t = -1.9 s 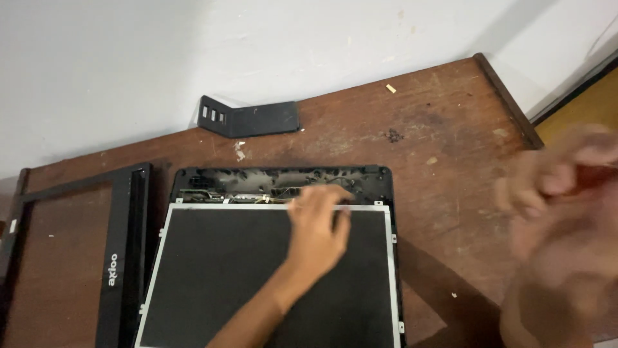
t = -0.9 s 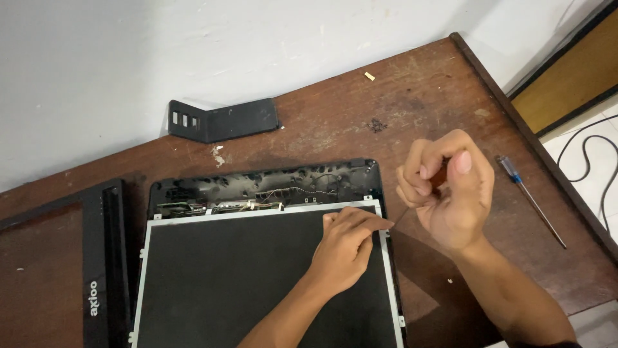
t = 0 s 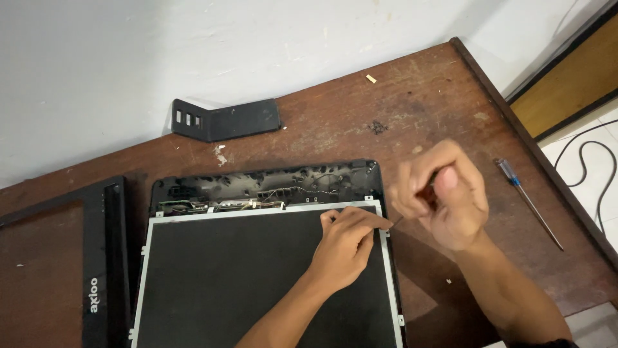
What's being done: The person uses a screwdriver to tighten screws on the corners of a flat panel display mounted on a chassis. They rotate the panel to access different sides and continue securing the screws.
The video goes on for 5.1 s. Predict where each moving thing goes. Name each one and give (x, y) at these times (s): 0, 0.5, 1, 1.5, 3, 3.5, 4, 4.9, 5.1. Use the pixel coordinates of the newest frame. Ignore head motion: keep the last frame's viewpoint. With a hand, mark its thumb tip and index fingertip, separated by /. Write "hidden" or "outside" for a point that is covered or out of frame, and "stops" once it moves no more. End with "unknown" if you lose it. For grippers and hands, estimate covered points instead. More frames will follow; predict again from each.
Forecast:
orange-handled screwdriver: (427, 193) (431, 237) (433, 225) (430, 219) (433, 223) (427, 218) (431, 238) (433, 243) (430, 236)
left hand: (365, 231)/(392, 228) (362, 227)/(381, 214) (361, 230)/(377, 211) (348, 223)/(360, 199) (353, 232)/(374, 213) (356, 230)/(377, 216) (357, 231)/(379, 216) (350, 239)/(381, 219) (355, 236)/(381, 219)
right hand: (444, 175)/(422, 184) (455, 233)/(433, 239) (439, 199)/(425, 236) (450, 203)/(433, 222) (444, 214)/(435, 217) (477, 204)/(428, 217) (443, 222)/(424, 248) (455, 262)/(428, 243) (446, 223)/(407, 248)

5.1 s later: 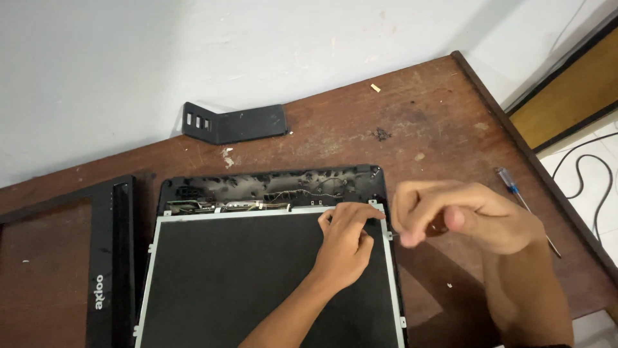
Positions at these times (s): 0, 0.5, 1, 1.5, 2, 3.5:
orange-handled screwdriver: (433, 230) (430, 243) (442, 238) (435, 255) (432, 230) (423, 222)
left hand: (357, 237)/(383, 221) (360, 235)/(384, 218) (361, 235)/(384, 220) (393, 250)/(389, 222) (396, 251)/(387, 228) (383, 232)/(388, 232)
right hand: (448, 218)/(411, 242) (446, 253)/(420, 250) (451, 266)/(438, 243) (455, 283)/(428, 254) (449, 242)/(422, 228) (442, 211)/(411, 239)

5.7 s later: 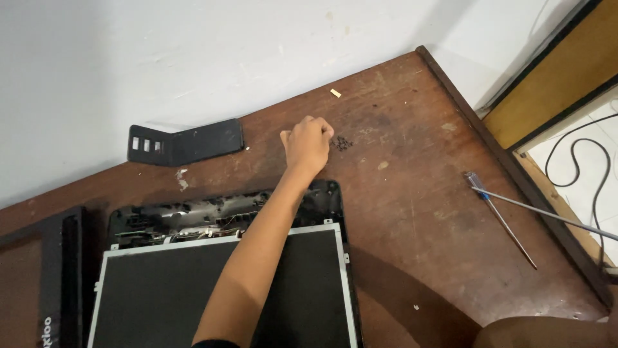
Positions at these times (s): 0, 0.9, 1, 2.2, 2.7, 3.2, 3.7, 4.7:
orange-handled screwdriver: hidden (479, 200) (447, 171) (338, 194) (327, 212) (312, 220) (340, 217) (332, 192)
left hand: (329, 134)/(330, 138) (302, 193)/(306, 187) (300, 207)/(311, 197) (300, 217)/(320, 194) (301, 215)/(318, 196) (303, 215)/(318, 193) (297, 210)/(315, 203) (302, 211)/(319, 195)

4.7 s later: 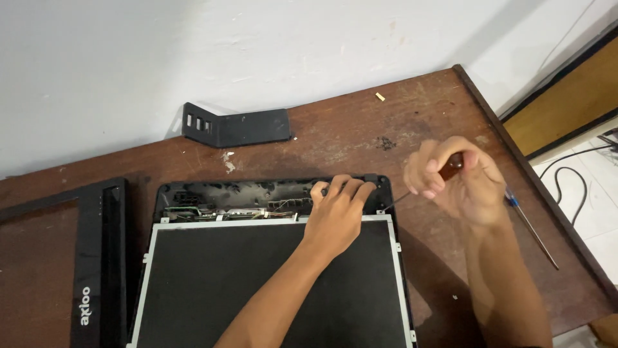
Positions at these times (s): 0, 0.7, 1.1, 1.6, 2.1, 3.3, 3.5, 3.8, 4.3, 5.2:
orange-handled screwdriver: (436, 176) (433, 179) (418, 183) (425, 184) (422, 186) (427, 188) (414, 192) (422, 185) (421, 176) (432, 180)
left hand: (351, 203)/(371, 189) (351, 202)/(366, 188) (355, 198)/(365, 190) (356, 197)/(369, 192) (353, 203)/(367, 195) (353, 201)/(365, 197) stops
right hand: (463, 158)/(433, 171) (471, 153)/(426, 159) (460, 159)/(431, 158) (453, 170)/(417, 182) (465, 165)/(423, 178) (484, 166)/(428, 175) (426, 184)/(419, 183) (446, 156)/(389, 151) (446, 154)/(404, 164) (454, 173)/(443, 167)

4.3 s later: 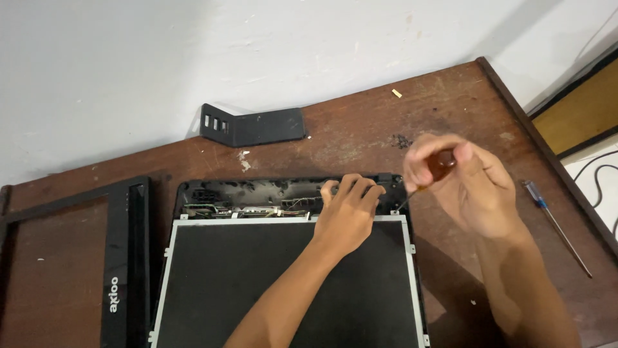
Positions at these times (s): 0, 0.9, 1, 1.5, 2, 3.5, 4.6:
orange-handled screwdriver: (433, 173) (444, 177) (429, 183) (438, 186) (435, 184) (423, 187) (422, 189)
left hand: (370, 200)/(379, 193) (371, 203)/(377, 196) (370, 206)/(379, 199) (368, 205)/(379, 202) (373, 207)/(377, 201) (370, 207)/(389, 205) (388, 205)/(390, 206)
right hand: (459, 150)/(415, 160) (466, 169)/(457, 164) (456, 168)/(434, 166) (446, 177)/(451, 175) (468, 167)/(441, 163) (449, 167)/(401, 160) (429, 180)/(418, 179)

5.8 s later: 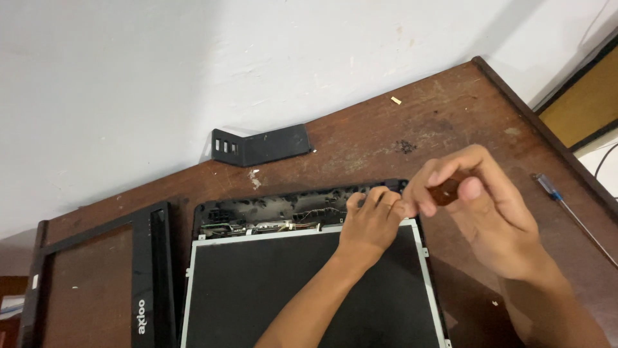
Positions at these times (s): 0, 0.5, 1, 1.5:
orange-handled screwdriver: (437, 196) (531, 190) (585, 239) (530, 270)
right hand: (466, 187)/(433, 189) (570, 204)/(585, 175) outside (542, 304)/(564, 301)

